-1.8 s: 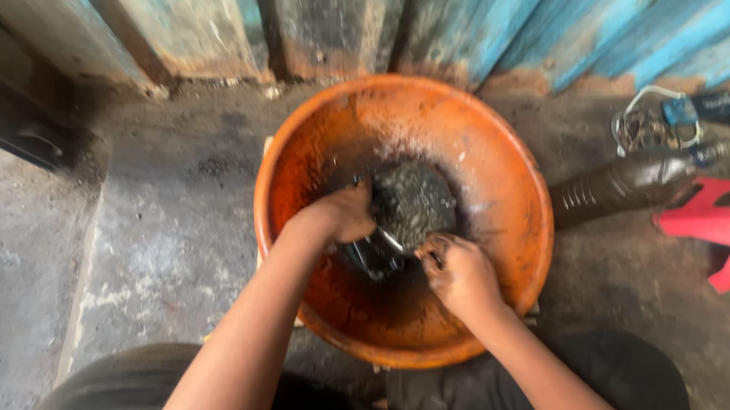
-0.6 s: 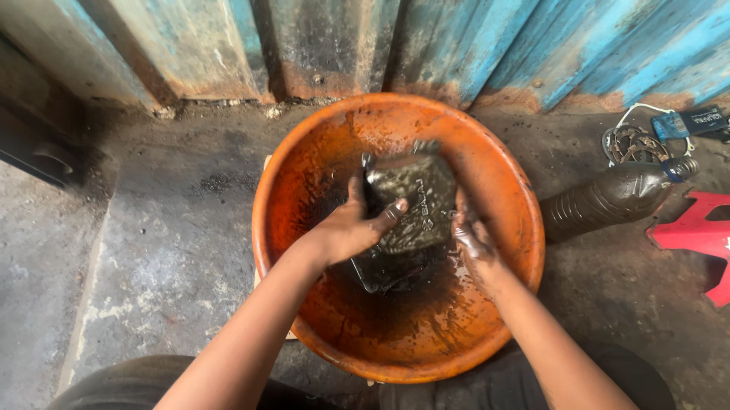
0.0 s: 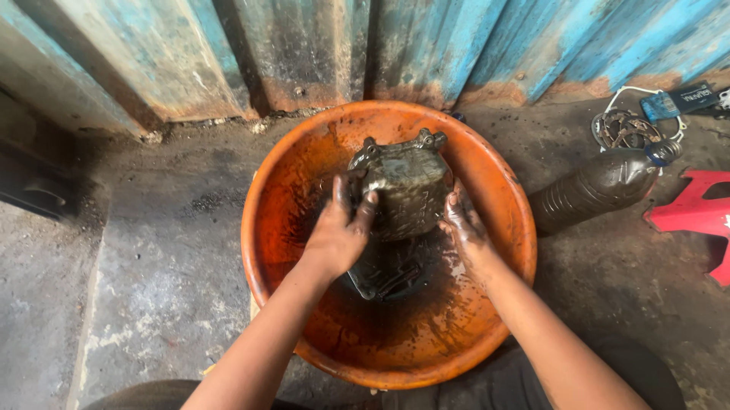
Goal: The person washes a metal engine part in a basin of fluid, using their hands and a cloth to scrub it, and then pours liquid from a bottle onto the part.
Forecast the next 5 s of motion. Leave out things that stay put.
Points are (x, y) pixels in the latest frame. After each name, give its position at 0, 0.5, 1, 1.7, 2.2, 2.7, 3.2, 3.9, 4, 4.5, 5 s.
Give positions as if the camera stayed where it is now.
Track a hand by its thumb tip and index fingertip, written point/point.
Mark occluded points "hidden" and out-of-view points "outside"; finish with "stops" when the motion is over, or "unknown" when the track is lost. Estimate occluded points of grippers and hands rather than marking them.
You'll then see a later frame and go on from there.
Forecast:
metal engine cover: (401, 188) (379, 196) (366, 186) (375, 185) (373, 184) (375, 185) (376, 184) (363, 183) (365, 184) (367, 197) (370, 205)
plastic bottle of dark liquid: (601, 186) (601, 186) (596, 175) (589, 157) (525, 164) (527, 164) (515, 167) (597, 204) (599, 203) (598, 208) (606, 209)
left hand: (376, 196)/(344, 170) (344, 171)/(335, 181) (317, 169)/(304, 177) (326, 167)/(319, 183) (324, 168)/(325, 185) (326, 167)/(322, 182) (325, 167)/(326, 184) (295, 176)/(321, 172) (294, 177)/(321, 174) (296, 187)/(313, 186) (309, 224)/(331, 213)
right hand: (455, 201)/(456, 188) (466, 209)/(501, 164) (600, 160)/(632, 142) (548, 142)/(580, 99) (432, 174)/(441, 145) (429, 179)/(434, 156) (425, 162)/(436, 140) (639, 176)/(651, 169) (648, 173)/(662, 173) (623, 179)/(684, 161) (364, 281)/(347, 235)

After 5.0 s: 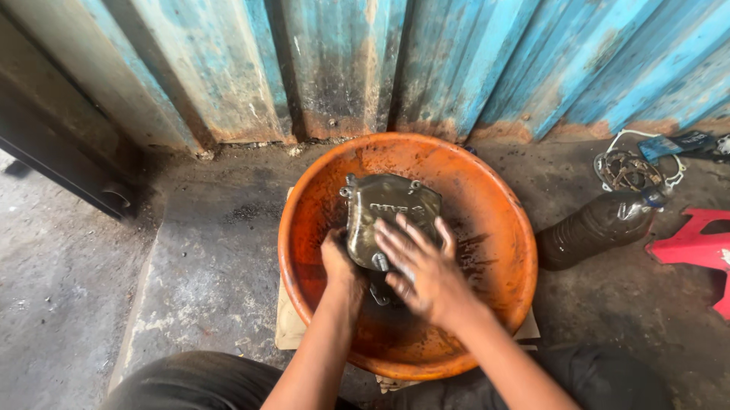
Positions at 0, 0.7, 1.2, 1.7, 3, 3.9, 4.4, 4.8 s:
metal engine cover: (391, 216) (416, 224) (394, 219) (410, 230) (415, 214) (394, 201) (377, 193) (377, 197)
left hand: (338, 229)/(357, 221) (359, 223)/(373, 229) (355, 210)/(362, 225) (382, 218)/(376, 223) (359, 220)/(371, 214) (339, 204)/(359, 199) (318, 203)/(338, 193) (318, 205)/(339, 193)
right hand: (385, 272)/(373, 233) (385, 247)/(376, 202) (409, 234)/(415, 200) (429, 239)/(434, 207) (466, 186)/(469, 184) (466, 211)/(472, 201) outside outside

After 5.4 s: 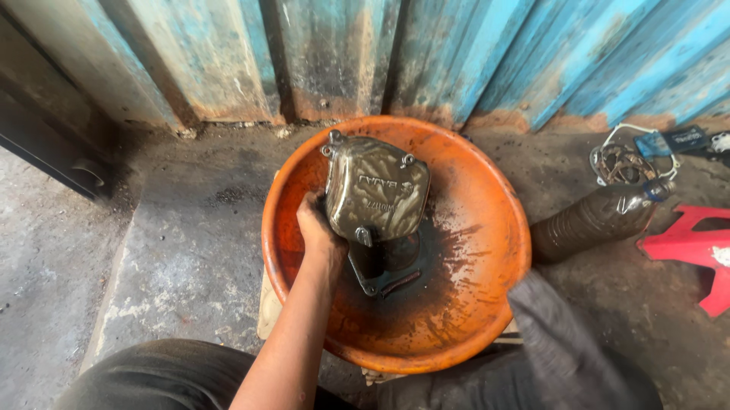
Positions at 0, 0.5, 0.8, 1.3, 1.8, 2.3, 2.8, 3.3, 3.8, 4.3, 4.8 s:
metal engine cover: (376, 189) (377, 193) (389, 196) (388, 200) (393, 200) (408, 192) (419, 210) (406, 198) (426, 200) (433, 210) (428, 204)
dark grey cloth: (565, 347) (502, 363) (534, 348) (624, 369) (487, 305) (415, 205) (426, 222) (465, 236) (497, 223) (478, 226) (474, 227)
left hand: (318, 193)/(335, 182) (319, 196)/(337, 184) (330, 193)/(340, 192) (330, 195)/(340, 194) (334, 196)/(344, 194) (361, 198)/(376, 203) (395, 202)/(380, 198) (348, 200)/(362, 195) (358, 189)/(361, 200) (396, 202)/(385, 190) (398, 202)/(388, 203)
right hand: (626, 281)/(639, 252) (497, 393)/(489, 380) (572, 378)/(539, 331) (593, 313)/(586, 280) (559, 293)/(554, 279) (421, 181)/(453, 160) (437, 199)/(457, 175) (467, 231)/(443, 221) (482, 213)/(469, 202) (445, 220)/(451, 210) (440, 225)/(445, 235)

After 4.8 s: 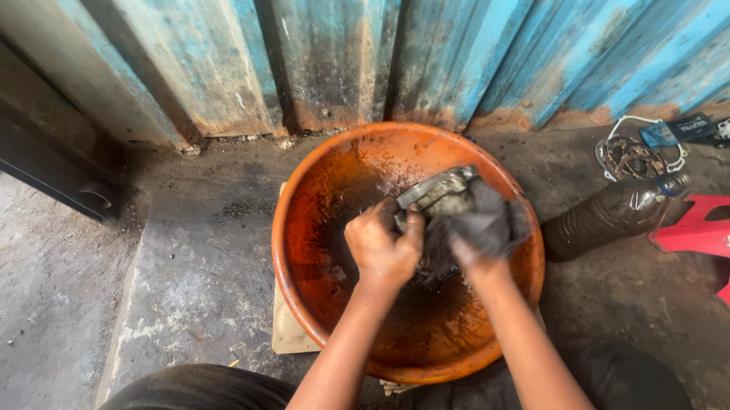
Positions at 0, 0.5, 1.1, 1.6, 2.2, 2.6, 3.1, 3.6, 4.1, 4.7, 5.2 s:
metal engine cover: (439, 207) (415, 207) (391, 195) (419, 211) (431, 215) (463, 211) (441, 200) (417, 209) (407, 200) (397, 198) (405, 195)
dark grey cloth: (481, 228) (486, 222) (444, 214) (452, 250) (494, 250) (516, 248) (472, 244) (483, 243) (610, 266) (474, 293) (573, 231)
left hand: (409, 207)/(399, 209) (357, 202)/(369, 204) (341, 200)/(356, 211) (400, 208)/(390, 201) (454, 239)/(436, 238) (489, 267)/(473, 255) (417, 204)/(408, 218) (378, 195)/(373, 212) (353, 187)/(358, 192) (341, 185)/(349, 200) (347, 183)/(352, 191)
right hand: (447, 227)/(452, 237) (489, 211)/(483, 206) (433, 250)/(424, 235) (433, 277)/(435, 261) (485, 230)/(465, 223) (496, 253)/(491, 236) (442, 274)/(437, 265) (529, 242)/(509, 224) (605, 244)/(606, 225) (490, 323)/(489, 278) (605, 238)/(580, 218)

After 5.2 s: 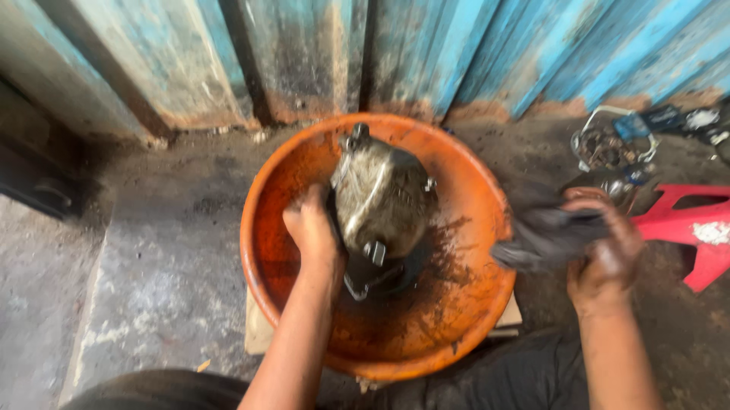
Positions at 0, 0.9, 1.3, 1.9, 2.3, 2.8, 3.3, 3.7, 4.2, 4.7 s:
metal engine cover: (382, 196) (400, 207) (410, 204) (395, 208) (399, 210) (399, 211) (393, 209) (398, 211) (399, 223) (401, 232)
dark grey cloth: (550, 231) (435, 217) (440, 224) (419, 225) (432, 229) (426, 226) (415, 225) (410, 240) (437, 230) (453, 241)
left hand: (321, 184)/(327, 192) (348, 203)/(358, 218) (357, 204)/(366, 220) (380, 206)/(368, 208) (385, 209)/(374, 210) (382, 208)/(370, 211) (379, 206)/(367, 214) (381, 205)/(371, 200) (382, 217)/(371, 212) (376, 209)/(367, 209)
right hand: (581, 238)/(556, 217) (419, 223)/(419, 225) (418, 229)/(415, 229) (414, 205)/(411, 197) (439, 216)/(454, 189) (427, 213)/(431, 197) (418, 231)/(416, 203) (404, 269)/(424, 227) (430, 222)/(431, 202) (455, 229)/(457, 217)

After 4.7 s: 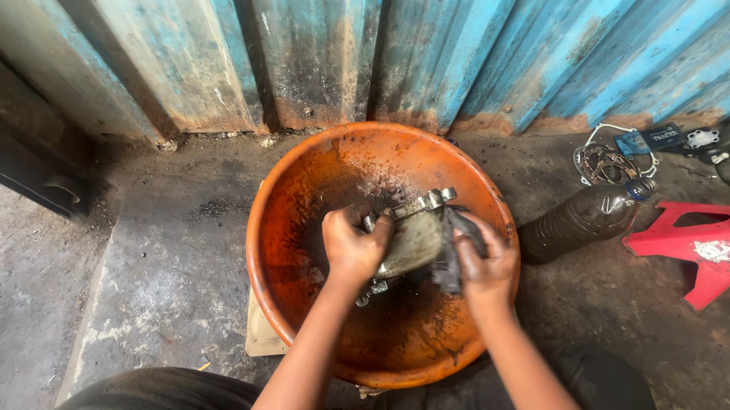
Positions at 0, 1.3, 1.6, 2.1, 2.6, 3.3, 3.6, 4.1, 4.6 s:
metal engine cover: (408, 237) (404, 200) (396, 194) (398, 197) (386, 185) (385, 207) (349, 183) (343, 189) (336, 189)
dark grey cloth: (459, 248) (457, 245) (436, 236) (420, 229) (432, 230) hidden hidden hidden hidden
black rubber gasket: hidden (345, 243) (345, 243) (345, 243) (345, 243) (345, 243) (345, 243) (368, 254) (373, 248)
left hand: (385, 213)/(375, 213) (377, 205)/(384, 198) (388, 197)/(401, 195) (381, 203)/(395, 201) (371, 191)/(387, 193) (361, 199)/(374, 192) (312, 177)/(330, 169) (310, 183)/(324, 177) (309, 181)/(322, 174)
right hand: (461, 236)/(463, 225) (474, 219)/(485, 215) (427, 241)/(443, 228) (426, 266)/(408, 226) (431, 250)/(427, 225) (429, 257)/(437, 233) (367, 298)/(375, 281) (384, 276)/(382, 246) (400, 271)/(396, 270)

